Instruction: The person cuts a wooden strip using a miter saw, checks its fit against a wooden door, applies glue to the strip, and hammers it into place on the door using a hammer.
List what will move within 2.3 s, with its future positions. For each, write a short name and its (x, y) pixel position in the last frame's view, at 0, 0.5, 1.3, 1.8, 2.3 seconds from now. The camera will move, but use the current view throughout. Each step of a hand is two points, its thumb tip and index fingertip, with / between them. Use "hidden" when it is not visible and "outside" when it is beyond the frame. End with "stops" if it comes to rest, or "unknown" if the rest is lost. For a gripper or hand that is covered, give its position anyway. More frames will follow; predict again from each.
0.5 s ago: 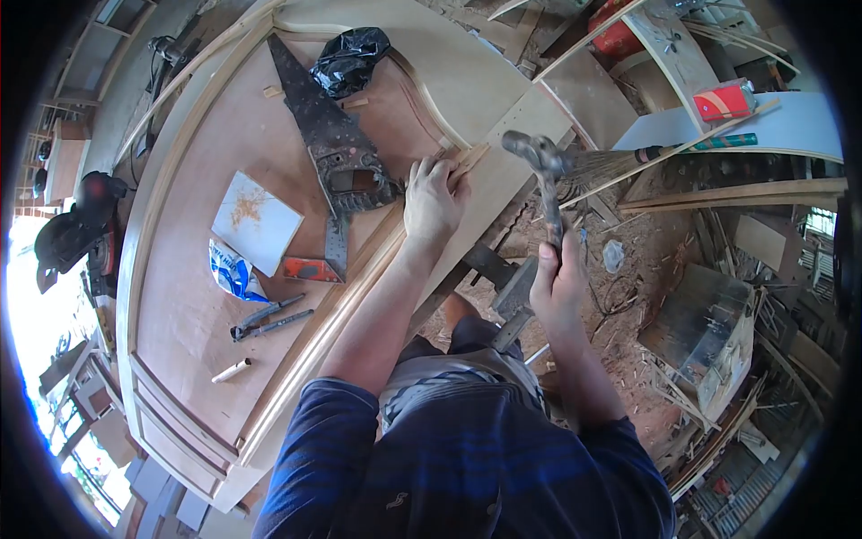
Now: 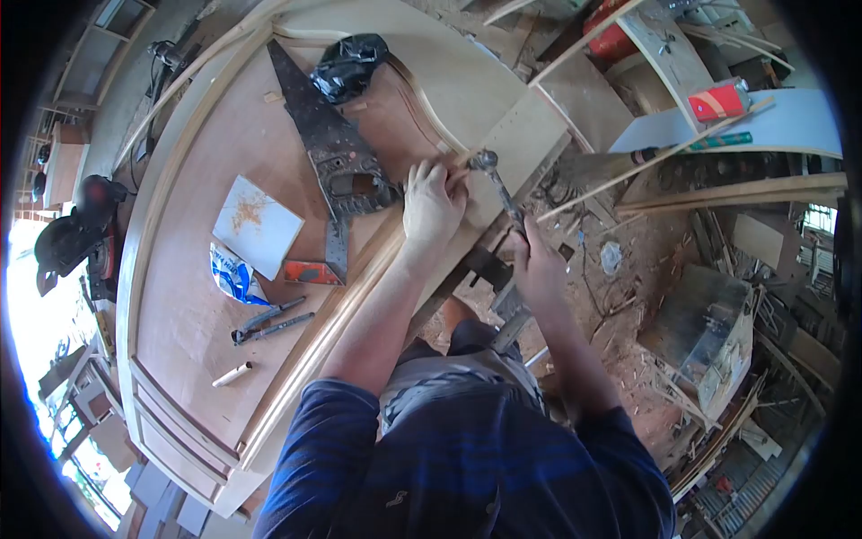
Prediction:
metal claw hammer: (502, 193) (531, 197) (542, 223) (518, 194) (502, 202)
right hand: (517, 238)/(524, 210) (532, 241)/(540, 220) (518, 249)/(531, 228) (516, 239)/(528, 214) (512, 244)/(522, 217)

